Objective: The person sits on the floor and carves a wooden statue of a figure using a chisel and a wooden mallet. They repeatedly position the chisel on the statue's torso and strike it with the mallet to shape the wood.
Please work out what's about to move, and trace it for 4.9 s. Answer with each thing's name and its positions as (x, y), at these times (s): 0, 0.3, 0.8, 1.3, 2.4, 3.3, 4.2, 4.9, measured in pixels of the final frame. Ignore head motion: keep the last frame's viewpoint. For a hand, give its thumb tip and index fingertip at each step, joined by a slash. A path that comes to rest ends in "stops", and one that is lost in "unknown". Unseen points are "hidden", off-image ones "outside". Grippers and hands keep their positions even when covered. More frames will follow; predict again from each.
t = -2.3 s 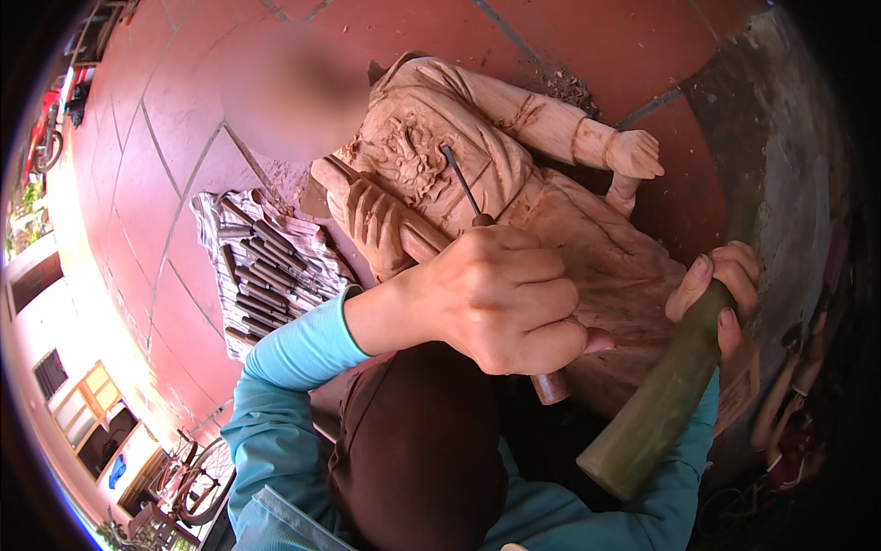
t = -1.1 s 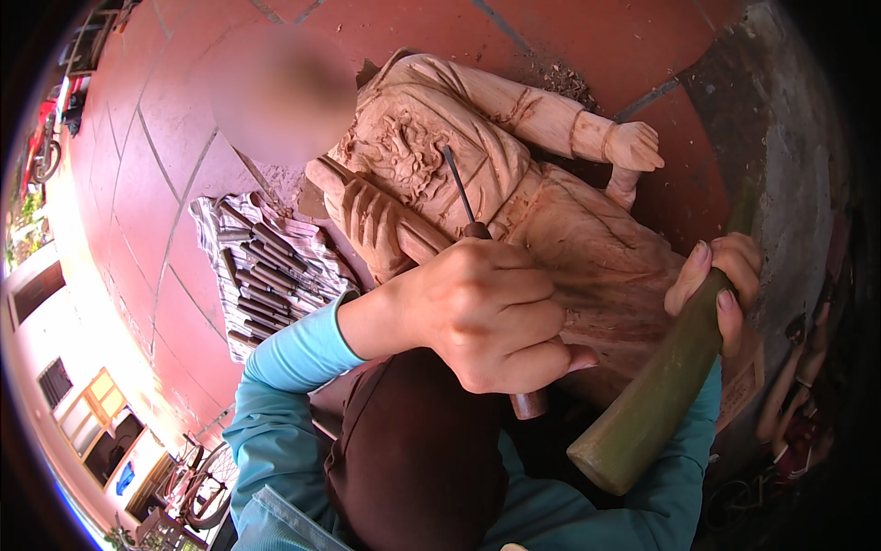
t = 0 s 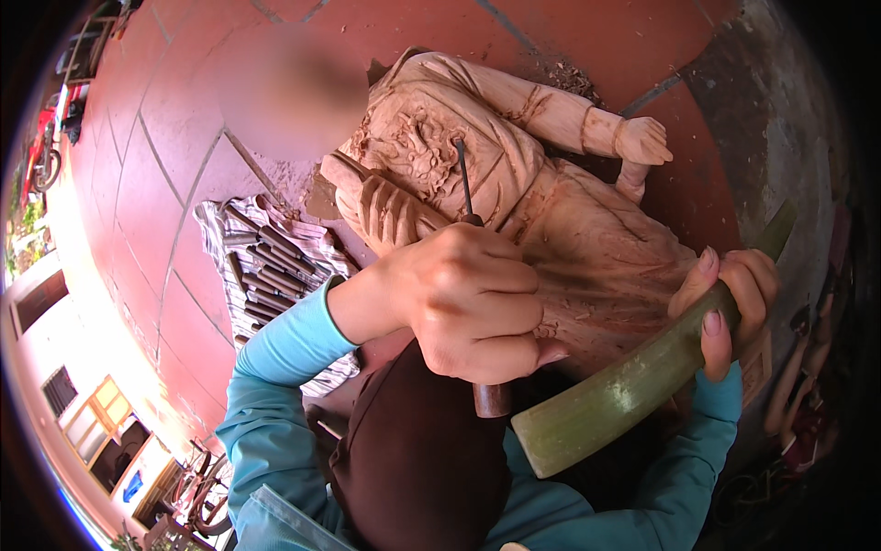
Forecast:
wood-handled metal chisel: (472, 220) (468, 220) (472, 236) (511, 217) (524, 189) (538, 183) (491, 201) (483, 219)
green club-shaped mallet: (654, 369) (656, 390) (654, 366) (708, 358) (702, 307) (732, 258) (716, 302) (690, 323)
left hand: (556, 336)/(486, 332) (537, 333)/(473, 332) (553, 355)/(485, 348) (635, 303)/(576, 309) (655, 243)/(622, 252) (642, 243)/(638, 243) (583, 284)/(542, 295) (561, 318)/(522, 319)
right hand: (715, 253)/(701, 320) (717, 264)/(698, 350) (697, 228)/(695, 299) (703, 212)/(745, 254) (712, 177)/(743, 207) (695, 157)/(695, 185) (693, 184)/(729, 200) (676, 195)/(710, 216)

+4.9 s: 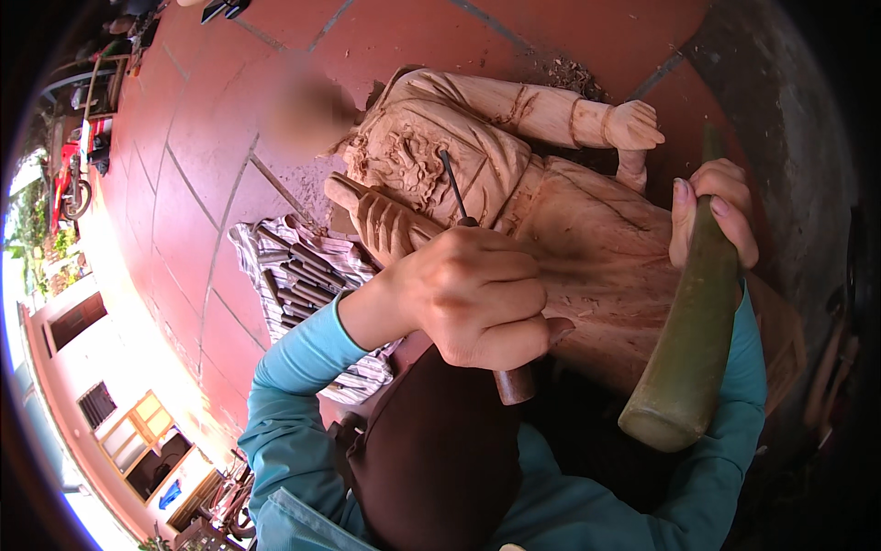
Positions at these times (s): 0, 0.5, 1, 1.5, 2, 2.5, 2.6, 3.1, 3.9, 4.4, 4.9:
wood-handled metal chisel: (467, 223) (453, 219) (425, 215) (439, 223) (495, 205) (501, 196) (505, 190) (518, 180) (504, 161) (533, 170) (498, 147)
green club-shaped mallet: (697, 314) (701, 308) (675, 304) (678, 311) (698, 311) (715, 315) (716, 315) (721, 315) (733, 306) (732, 306) (746, 297)
left hand: (552, 315)/(509, 317) (523, 321)/(481, 319) (472, 329)/(430, 319) (482, 321)/(443, 319) (621, 306)/(607, 286) (632, 266)/(631, 247) (637, 238)/(643, 215) (649, 207)/(679, 191) (655, 205)/(670, 141) (654, 196)/(683, 167) (648, 158)/(670, 115)
right hand: (673, 177)/(705, 195) (682, 173)/(717, 194) (666, 177)/(695, 195) (667, 178)/(695, 193) (673, 175)/(707, 186) (687, 184)/(729, 208) (687, 186)/(729, 208) (679, 212)/(730, 197) (692, 179)/(735, 187) (681, 198)/(735, 187) (691, 178)/(733, 167)

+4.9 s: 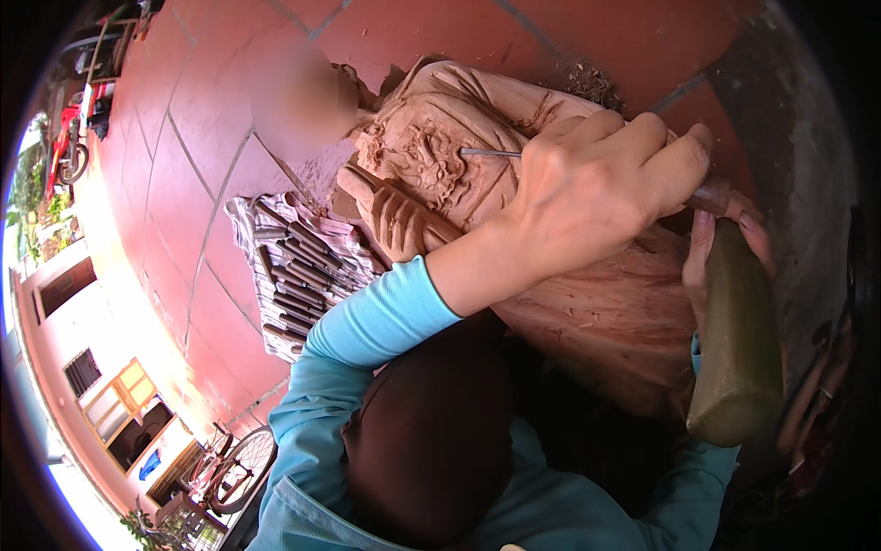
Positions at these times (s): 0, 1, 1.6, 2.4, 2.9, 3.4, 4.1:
wood-handled metal chisel: (522, 156) hidden (496, 289) (529, 242) (528, 245) (519, 236) (524, 223)
left hand: (666, 187)/(695, 151) (505, 261)/(485, 193) (594, 367)/(582, 346) (642, 310)/(591, 321) (634, 312)/(587, 330) (632, 295)/(586, 312) (650, 281)/(606, 300)
right hand: (701, 206)/(744, 206) (697, 196)/(734, 199) (705, 198)/(740, 195) (699, 199)/(736, 200) (691, 197)/(729, 207) stops

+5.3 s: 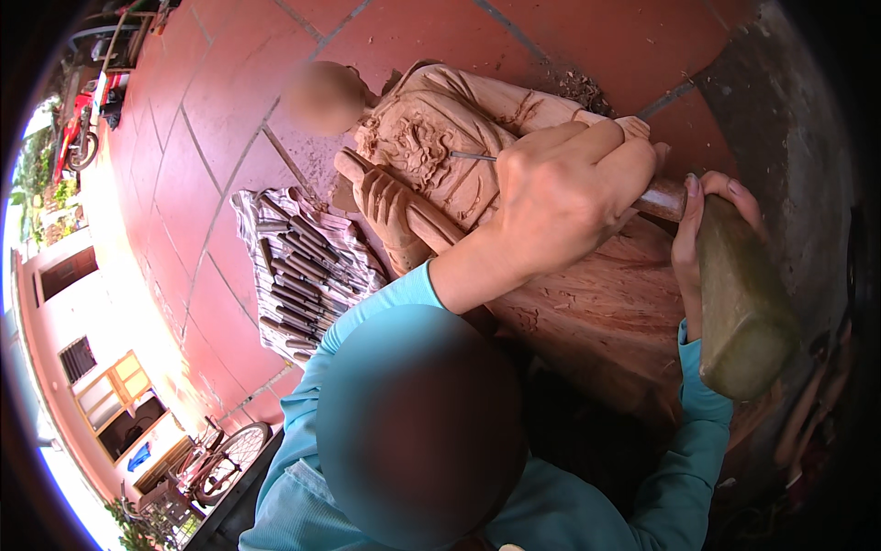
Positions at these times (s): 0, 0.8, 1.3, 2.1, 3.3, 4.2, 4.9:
wood-handled metal chisel: (497, 158) (510, 142) (509, 151) (504, 143) (508, 132) (511, 157) (503, 177)
green club-shaped mallet: (741, 289) (729, 251) (741, 246) (745, 246) (740, 226) stops
left hand: (645, 160)/(627, 165) (642, 136)/(629, 114) (647, 135)/(630, 118) (640, 135)/(626, 112) (643, 110)/(618, 102) (628, 177)/(627, 159) (621, 216)/(628, 207)
right hand: (688, 176)/(695, 211) (682, 163)/(683, 193) (691, 163)/(692, 192) (690, 162)/(690, 192) (683, 159)/(686, 183) (685, 166)/(700, 162) (685, 163)/(690, 173)

